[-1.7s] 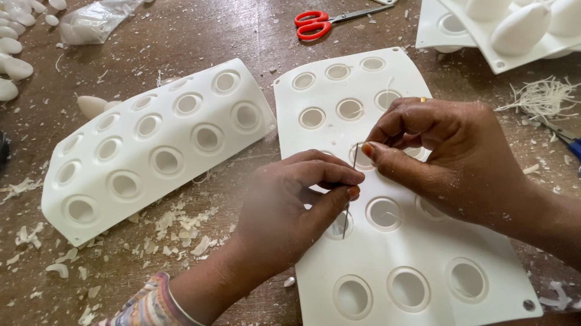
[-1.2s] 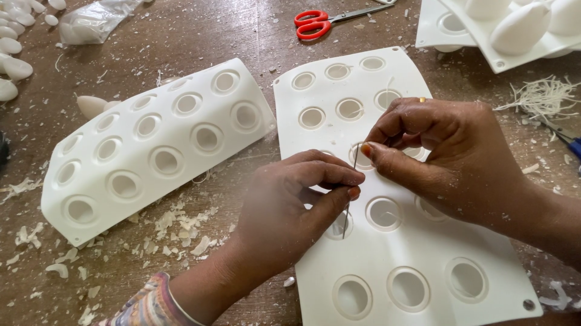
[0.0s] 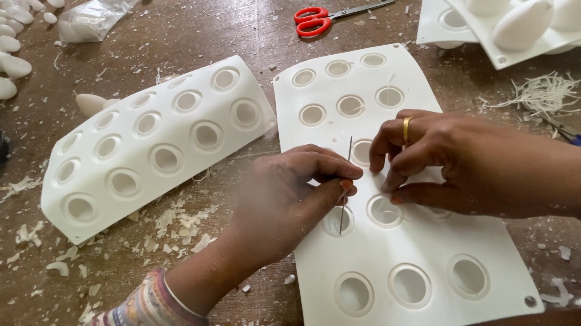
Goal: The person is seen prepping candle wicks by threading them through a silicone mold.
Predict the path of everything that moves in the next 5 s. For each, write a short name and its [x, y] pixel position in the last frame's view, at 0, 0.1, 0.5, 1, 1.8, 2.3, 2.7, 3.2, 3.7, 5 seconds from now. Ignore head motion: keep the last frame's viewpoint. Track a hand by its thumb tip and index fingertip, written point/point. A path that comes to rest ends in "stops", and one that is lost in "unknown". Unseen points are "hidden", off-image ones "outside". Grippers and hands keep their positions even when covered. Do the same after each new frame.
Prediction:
long metal needle: [346, 186] [345, 186] [348, 191] [344, 194] [336, 203] [331, 209] [345, 182] [351, 188] stops
short white wick: [404, 187] [413, 189] [376, 181] [367, 169] [374, 170] [377, 167] [400, 142] [398, 141] [400, 143] [389, 143]
left hand: [344, 184]/[354, 176] [344, 184]/[354, 175] [365, 199]/[359, 182] [351, 184]/[352, 184] [341, 174]/[345, 183] [343, 166]/[346, 192] [343, 184]/[352, 172] [351, 192]/[356, 180] [355, 189]/[359, 179] [359, 192]/[362, 181]
right hand: [398, 202]/[396, 198] [401, 206]/[404, 199] [393, 191]/[395, 179] [381, 178]/[386, 168] [362, 188]/[358, 182] [364, 182]/[361, 180] [378, 155]/[378, 153] stops

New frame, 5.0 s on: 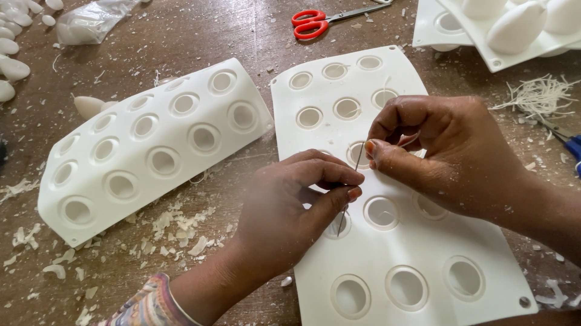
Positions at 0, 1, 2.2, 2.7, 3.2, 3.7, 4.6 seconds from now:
white silicone mold with egg-shaped cavities: [379, 185] [379, 185] [379, 185] [375, 182] [389, 178] [380, 155] [375, 155]
long metal needle: [350, 189] [344, 187] [361, 166] [404, 77] [402, 77] [429, 170] [406, 159]
short white wick: [386, 145] [355, 160] [363, 177] [459, 47] [460, 40] [520, 119] [486, 142]
left hand: [356, 194]/[359, 182] [342, 190]/[350, 181] [343, 190]/[360, 176] [289, 269]/[318, 240] [363, 266]/[357, 253] [320, 175]/[332, 154] [368, 213]/[356, 163]
right hand: [374, 154]/[372, 152] [377, 148]/[373, 157] [374, 179]/[359, 158] [466, 27]/[456, 60] [464, 27]/[450, 63] [450, 148]/[401, 165] [441, 134]/[424, 124]

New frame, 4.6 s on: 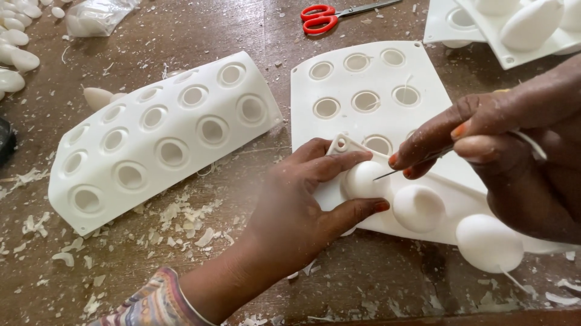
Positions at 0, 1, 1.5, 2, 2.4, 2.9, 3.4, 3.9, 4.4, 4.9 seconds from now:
white silicone mold with egg-shaped cavities: [390, 152] [392, 154] [393, 154] [397, 164] [396, 163] [394, 162] [394, 166] [381, 176] stops
long metal needle: [431, 158] [400, 190] [384, 222] [393, 232] [386, 149] [392, 116] [419, 94] [449, 70] [374, 178] [343, 163]
short white wick: [528, 142] [453, 224] [418, 250] [401, 260] [384, 257] [392, 204] [403, 162] [368, 295] stops
bunch of cut white wicks: [569, 92] [569, 92] [569, 92] [569, 92] [569, 92] [569, 92] [569, 92] [569, 92] [569, 92] [543, 101]
left hand: [383, 212]/[371, 160] [380, 210]/[364, 154] [382, 220]/[377, 149] [375, 215]/[400, 175] [387, 218]/[403, 182] [376, 213]/[385, 178] [379, 220]/[397, 190] [308, 199]/[303, 110] [364, 200]/[380, 182] [345, 180]/[343, 189]
right hand: [472, 132]/[452, 121] [409, 207]/[420, 190] [498, 216]/[397, 132] [407, 153]/[383, 174] [399, 146]/[376, 167] [402, 112]/[389, 128] [418, 93]/[407, 107] outside/[478, 34] [407, 128]/[405, 137] [484, 123]/[488, 111]

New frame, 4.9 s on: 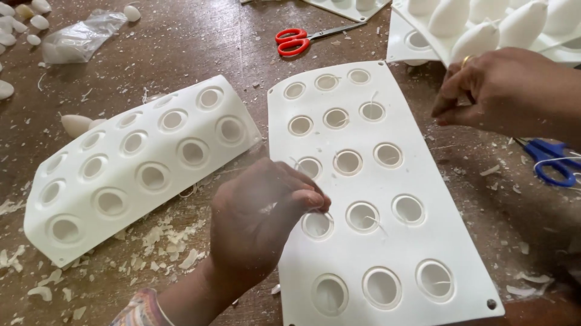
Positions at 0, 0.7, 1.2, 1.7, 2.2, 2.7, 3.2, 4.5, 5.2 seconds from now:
long metal needle: [307, 179] [348, 186] [332, 171] [358, 158] [370, 159] [368, 122] [357, 140] [367, 127] [370, 132]
short white wick: hidden [436, 102] [387, 116] [400, 112] [391, 123] [384, 133] [392, 140] [396, 111] [411, 112]
bunch of cut white wicks: [484, 109] [472, 115] [477, 116] [477, 116] [477, 116] [477, 116] [477, 116] hidden hidden
left hand: [314, 193]/[314, 202] [355, 164]/[349, 128] [328, 172]/[326, 142] [340, 158]/[344, 125] [361, 165]/[368, 152] [370, 115]/[370, 119] [372, 130]/[366, 139] [370, 123]/[367, 102] [377, 131]/[377, 126]
right hand: [445, 130]/[448, 118] [439, 108]/[447, 106] [389, 123]/[394, 120] [401, 112]/[407, 111] [410, 106]/[411, 87] [395, 146]/[391, 112] [418, 153]/[402, 120] [407, 117]/[403, 116] [399, 120]/[400, 116]

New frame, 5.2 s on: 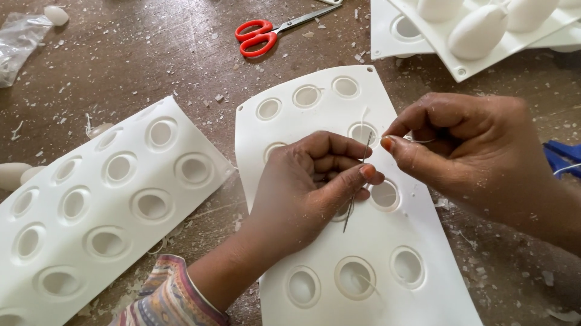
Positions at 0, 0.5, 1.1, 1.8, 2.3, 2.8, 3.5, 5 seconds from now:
long metal needle: [358, 181] [360, 183] [360, 184] [362, 185] [361, 185] [362, 185] [360, 185] [381, 113]
short white wick: [407, 139] [411, 140] [411, 143] [409, 142] [408, 140] [387, 148] [394, 143] [420, 116]
left hand: [367, 170]/[366, 156] [369, 171]/[368, 158] [374, 172]/[369, 158] [375, 174]/[370, 160] [374, 173]/[369, 160] [371, 173]/[375, 161] [370, 173]/[374, 162] [388, 245]/[379, 194]
right hand: [393, 151]/[393, 143] [394, 149]/[393, 146] [392, 154]/[390, 151] [392, 152]/[389, 147] [387, 153]/[383, 145] [396, 148]/[374, 138] [413, 142]/[411, 144] [430, 104]/[427, 115]

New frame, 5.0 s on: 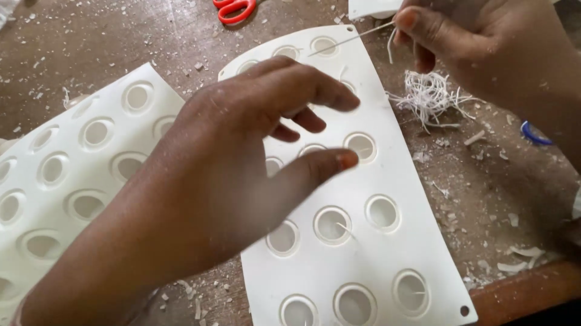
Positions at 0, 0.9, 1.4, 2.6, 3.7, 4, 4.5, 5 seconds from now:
white silicone mold with egg-shaped cavities: [336, 181] [307, 140] [305, 136] [306, 138] [304, 139] [302, 138] [296, 136] [315, 132]
long metal needle: [354, 38] [357, 85] [360, 124] [370, 163] [327, 183] [338, 191] [344, 227] [350, 268]
short white wick: [393, 38] [437, 47] [486, 56] [507, 164] [415, 230] [392, 237] [373, 248] [358, 276]
left hand: [348, 151]/[342, 105] [301, 175]/[307, 153] [289, 153]/[320, 155] [313, 190]/[336, 157] [311, 198]/[326, 161] [315, 209]/[324, 162] [321, 218]/[325, 173] [335, 240]/[352, 191]

